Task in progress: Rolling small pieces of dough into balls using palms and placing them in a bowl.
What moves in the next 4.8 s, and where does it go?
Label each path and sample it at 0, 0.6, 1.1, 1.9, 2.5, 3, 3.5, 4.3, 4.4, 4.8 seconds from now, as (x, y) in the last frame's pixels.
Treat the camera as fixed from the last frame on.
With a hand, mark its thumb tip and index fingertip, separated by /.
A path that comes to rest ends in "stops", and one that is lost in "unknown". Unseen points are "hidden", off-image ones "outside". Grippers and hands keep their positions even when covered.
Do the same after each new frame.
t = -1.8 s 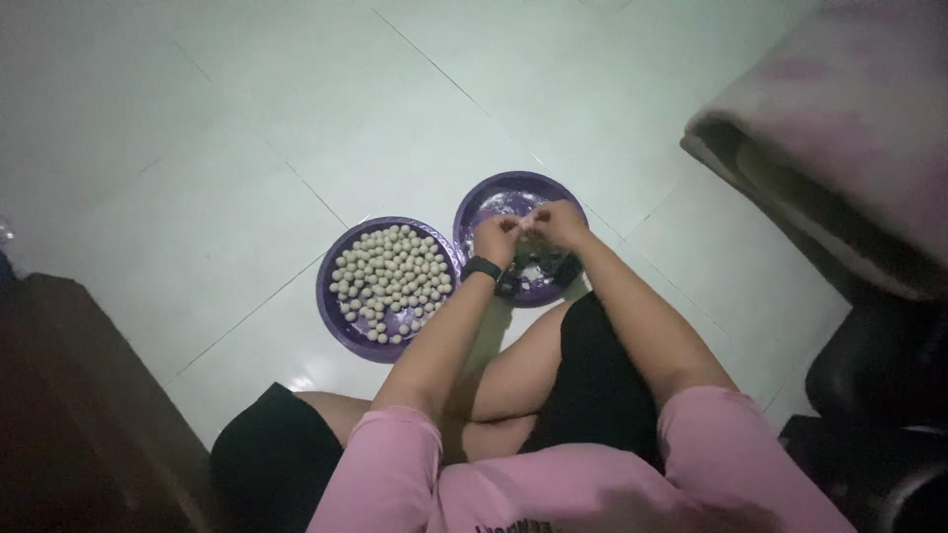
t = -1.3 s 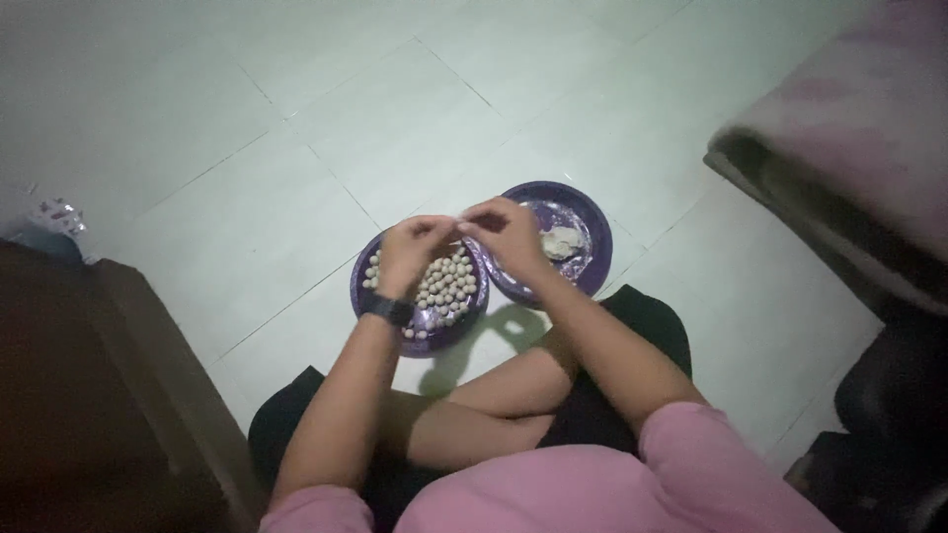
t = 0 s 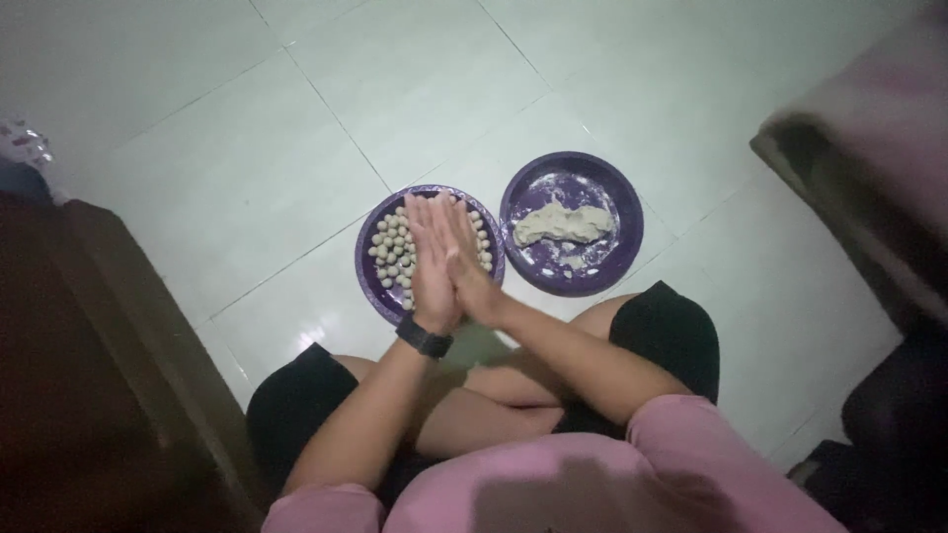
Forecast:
left hand: (454, 237)/(458, 210) (437, 253)/(430, 200) (411, 252)/(410, 197) (437, 239)/(431, 206) (407, 258)/(397, 213) (410, 262)/(401, 207) (413, 266)/(402, 203) (417, 267)/(405, 193) (415, 271)/(404, 194) (422, 276)/(416, 204)
right hand: (457, 246)/(435, 194) (473, 214)/(473, 164) (493, 214)/(475, 163) (480, 243)/(470, 171) (466, 257)/(463, 187) (485, 248)/(462, 178) (479, 240)/(468, 179) (482, 252)/(454, 194) (481, 243)/(454, 188) (487, 230)/(465, 176)

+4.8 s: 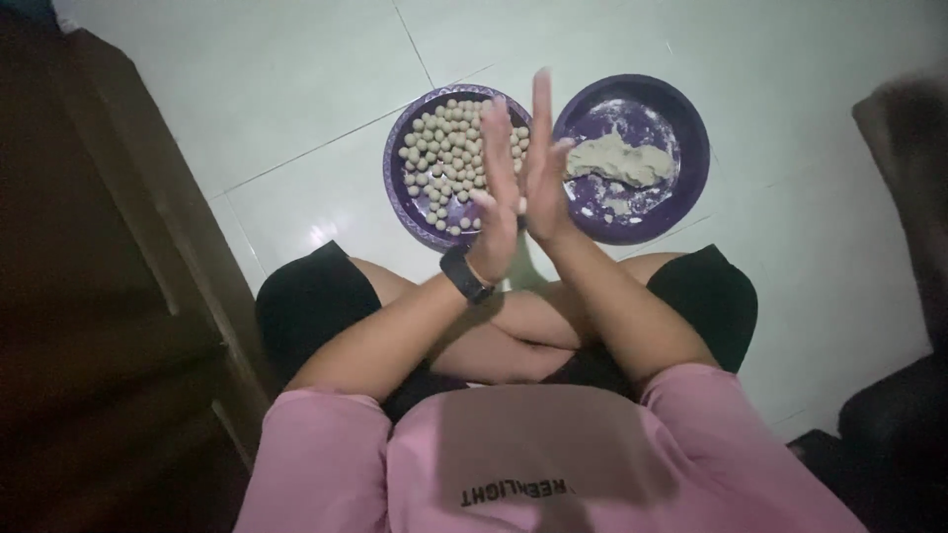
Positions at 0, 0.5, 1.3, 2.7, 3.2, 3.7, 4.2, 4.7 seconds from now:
small piece of dough: (521, 204) (502, 215) hidden (504, 209) (516, 201) (507, 208) (520, 209) (506, 210)
left hand: (471, 196)/(478, 112) (460, 177)/(466, 97) (487, 146)/(495, 106) (481, 164)/(473, 106) (482, 168)/(478, 103) (481, 173)/(477, 103) (433, 169)/(465, 119) (468, 173)/(470, 92)
right hand: (550, 159)/(534, 92) (531, 183)/(516, 109) (552, 129)/(556, 79) (525, 162)/(522, 106) (527, 140)/(521, 96) (540, 159)/(521, 97) (549, 150)/(528, 98) (513, 163)/(508, 120)

